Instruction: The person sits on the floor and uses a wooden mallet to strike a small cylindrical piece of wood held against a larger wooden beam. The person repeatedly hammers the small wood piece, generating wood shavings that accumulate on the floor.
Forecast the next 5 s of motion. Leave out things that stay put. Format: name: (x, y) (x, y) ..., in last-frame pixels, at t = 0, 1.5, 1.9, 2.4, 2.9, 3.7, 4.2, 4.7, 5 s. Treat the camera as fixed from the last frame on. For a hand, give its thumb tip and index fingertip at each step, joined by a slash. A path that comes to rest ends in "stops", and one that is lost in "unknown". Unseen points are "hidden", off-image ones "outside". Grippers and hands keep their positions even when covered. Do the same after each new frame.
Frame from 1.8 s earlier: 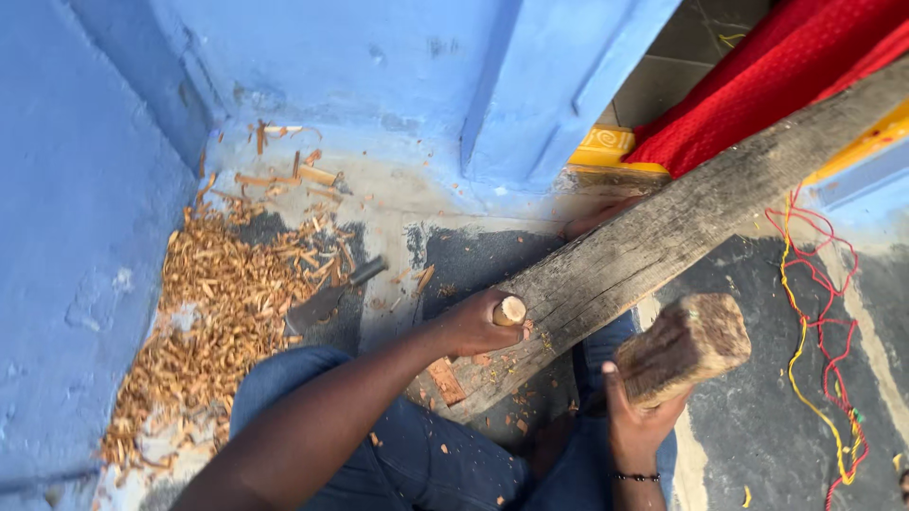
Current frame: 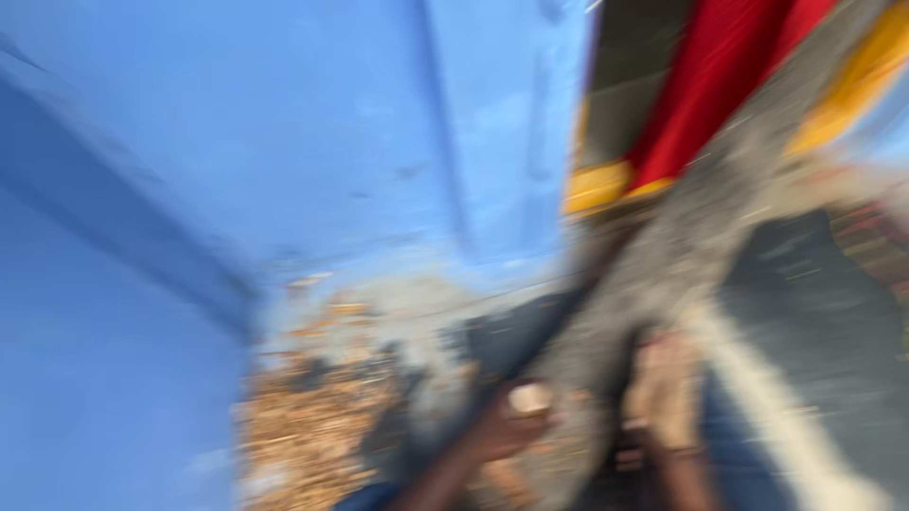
wooden mallet: (663, 383) (581, 374) (780, 359) (573, 382) (798, 323) (794, 319) (826, 401) (607, 361) (771, 375)
right hand: (645, 367)/(651, 342) (612, 409)/(618, 350) (677, 370)/(686, 334) (596, 421)/(603, 364) (670, 350)/(676, 315) (692, 369)/(733, 326) (703, 402)/(751, 387) (612, 418)/(631, 357) (673, 403)/(706, 373)

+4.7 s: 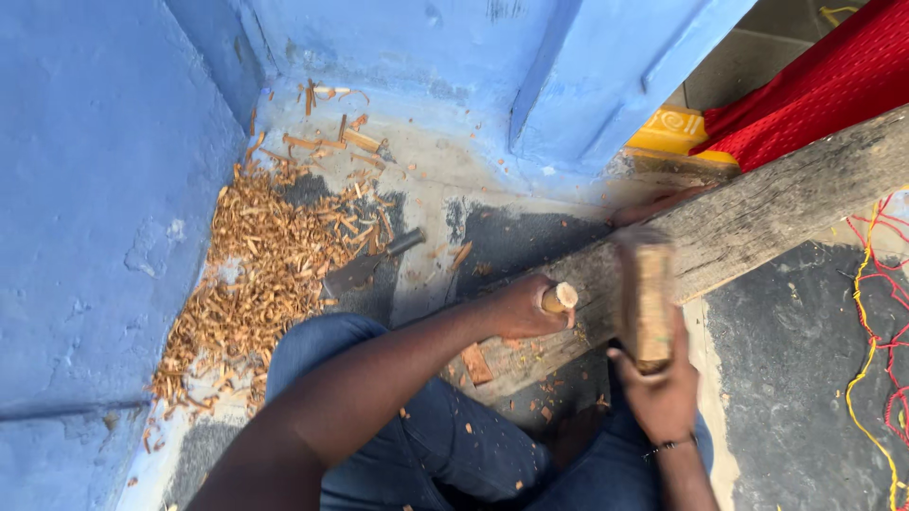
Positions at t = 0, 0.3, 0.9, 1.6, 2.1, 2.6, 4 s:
wooden mallet: (646, 301) (822, 373) (752, 334) (667, 320) (816, 348) (827, 399) (777, 433)
left hand: (567, 327)/(570, 319) (570, 335)/(568, 330) (571, 331)/(567, 328) (571, 332)/(569, 328) (573, 336)/(567, 332) (567, 339)/(563, 332) (561, 339)/(553, 334)
right hand: (620, 352)/(673, 307) (695, 361)/(752, 348) (664, 367)/(731, 353) (639, 372)/(704, 339) (692, 332)/(716, 326) (712, 395)/(766, 379) (689, 379)/(740, 358)

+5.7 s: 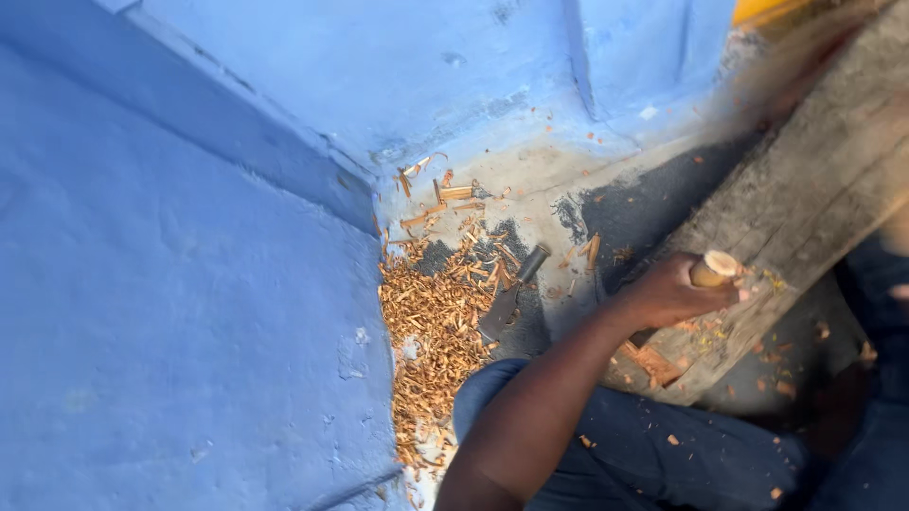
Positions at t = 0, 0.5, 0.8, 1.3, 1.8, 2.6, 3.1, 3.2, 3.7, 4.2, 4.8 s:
wooden mallet: hidden (774, 247) outside (807, 216) outside outside (739, 215) (745, 209) (760, 213) outside outside
chisel with round wooden handle: (712, 270) (713, 251) (714, 239) (714, 247) (714, 251) (718, 251) (673, 303) (674, 300) (729, 270) (711, 250) (710, 252)
left hand: (741, 298)/(731, 288) (733, 276)/(730, 245) (745, 271)/(733, 257) (740, 274)/(721, 259) (743, 281)/(723, 273) (742, 281)/(718, 269) (692, 347)/(682, 323) (688, 339)/(683, 319) (750, 298)/(743, 282) (729, 283)/(726, 273) (724, 281)/(715, 266)
right hand: (813, 256)/(835, 221) (866, 305)/(904, 286) outside (861, 287)/(889, 266) outside (864, 279)/(891, 276) (788, 305)/(814, 282) (786, 303)/(813, 283) (795, 310)/(814, 291) outside outside

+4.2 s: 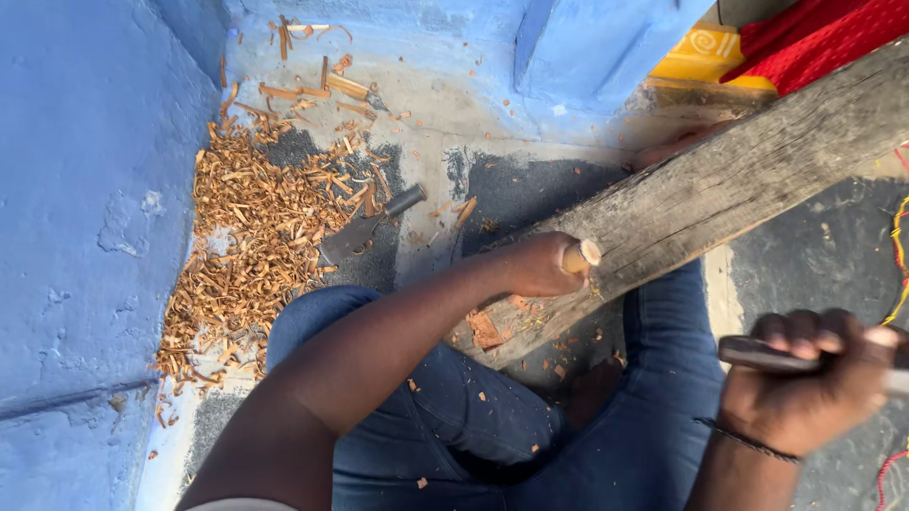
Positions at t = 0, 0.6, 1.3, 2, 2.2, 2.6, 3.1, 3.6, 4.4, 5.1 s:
wooden mallet: (852, 369) (846, 353) (606, 234) (632, 228) (629, 228) (630, 224) (635, 241) (889, 288) (840, 275) (686, 237)
chisel with round wooden handle: (579, 255) (577, 257) (561, 276) (573, 234) (572, 214) (555, 211) (562, 219) (556, 217) (574, 242) (571, 253)
left hand: (584, 287)/(582, 278) (579, 284)/(575, 271) (567, 307)/(556, 293) (600, 253)/(593, 244) (602, 233)/(594, 222) (588, 234)/(575, 232) (594, 235)/(582, 237) (587, 239)/(574, 232) (603, 266)/(586, 258) (604, 272)/(589, 260)
right hand: (832, 328)/(800, 349) (812, 329)/(836, 334) (611, 317)/(640, 310) (621, 311)/(638, 306) (621, 311)/(637, 309) (624, 310)/(639, 307) (637, 326)/(661, 325) (765, 301)/(787, 308) (717, 321)/(738, 333) (675, 314)/(710, 307)

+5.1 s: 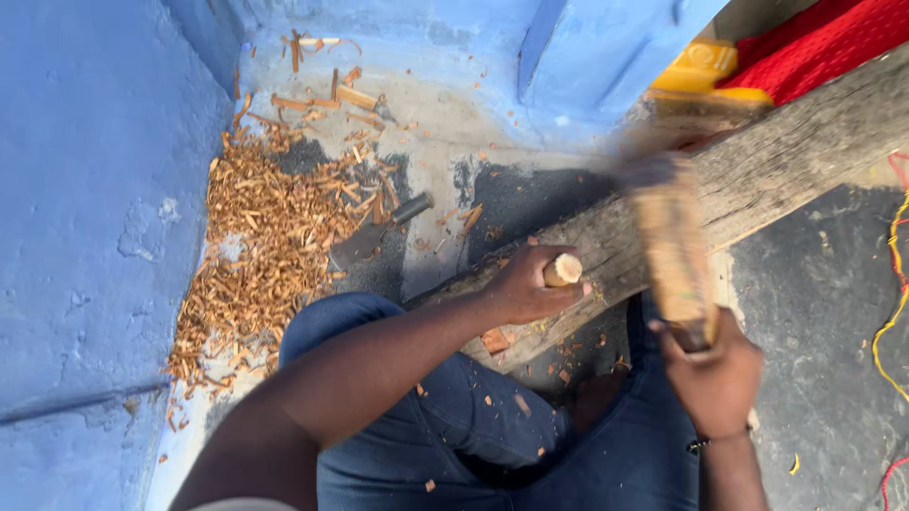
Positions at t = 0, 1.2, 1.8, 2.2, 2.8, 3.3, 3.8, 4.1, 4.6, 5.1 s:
wooden mallet: (672, 255) hidden (838, 340) (656, 219) (842, 318) (816, 292) (626, 249) (601, 238) (620, 246) (595, 246)
chisel with round wooden handle: (561, 271) (566, 258) (568, 252) (569, 253) (576, 261) (573, 261) (568, 254) (560, 261) (552, 261) (545, 275)
left hand: (593, 290)/(578, 278) (586, 282)/(578, 277) (585, 278)/(577, 271) (588, 279)/(574, 277) (587, 286)/(584, 276) (585, 286)/(577, 280) (579, 276)/(572, 263) (580, 304)/(578, 279) (573, 287)/(569, 280) (568, 295)/(568, 292)
right hand: (663, 332)/(696, 325) (849, 319)/(854, 314) (709, 345)/(720, 354) (683, 303)/(697, 299) (830, 290)/(815, 305) (689, 336)/(693, 343) (627, 331)/(653, 307) (607, 325)/(629, 307) (592, 326)/(613, 313) (582, 326)/(603, 312)

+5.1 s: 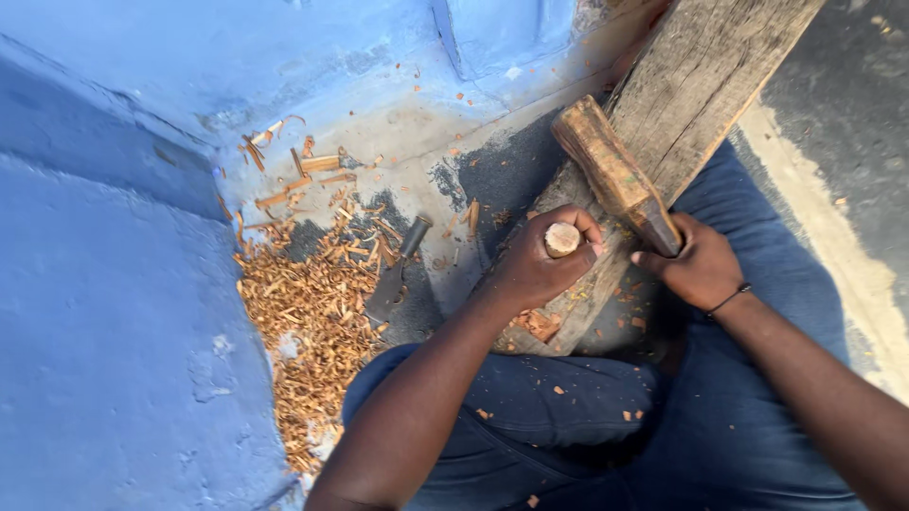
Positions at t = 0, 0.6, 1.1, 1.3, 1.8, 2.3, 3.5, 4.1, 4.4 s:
wooden mallet: (614, 170) (874, 112) (628, 212) (835, 134) (635, 204) outside (679, 190) outside (831, 131)
chisel with round wooden handle: (561, 240) (564, 236) (562, 249) (566, 247) (564, 243) (563, 252) (576, 243) (582, 241) (580, 230)
left hand: (594, 249)/(592, 246) (598, 250)/(593, 248) (603, 252)/(594, 250) (603, 254)/(592, 255) (597, 255)/(592, 245) (595, 273)/(589, 269) (615, 257)/(600, 257) (613, 258)/(608, 258) (607, 251)/(607, 250)
right hand: (636, 260)/(654, 235) (730, 215)/(756, 212) (722, 248)/(740, 223) (758, 240)/(801, 225) (722, 227)/(739, 205) (838, 174)/(864, 141) (738, 268)/(752, 234) (810, 190)/(827, 175) (753, 256)/(767, 243)

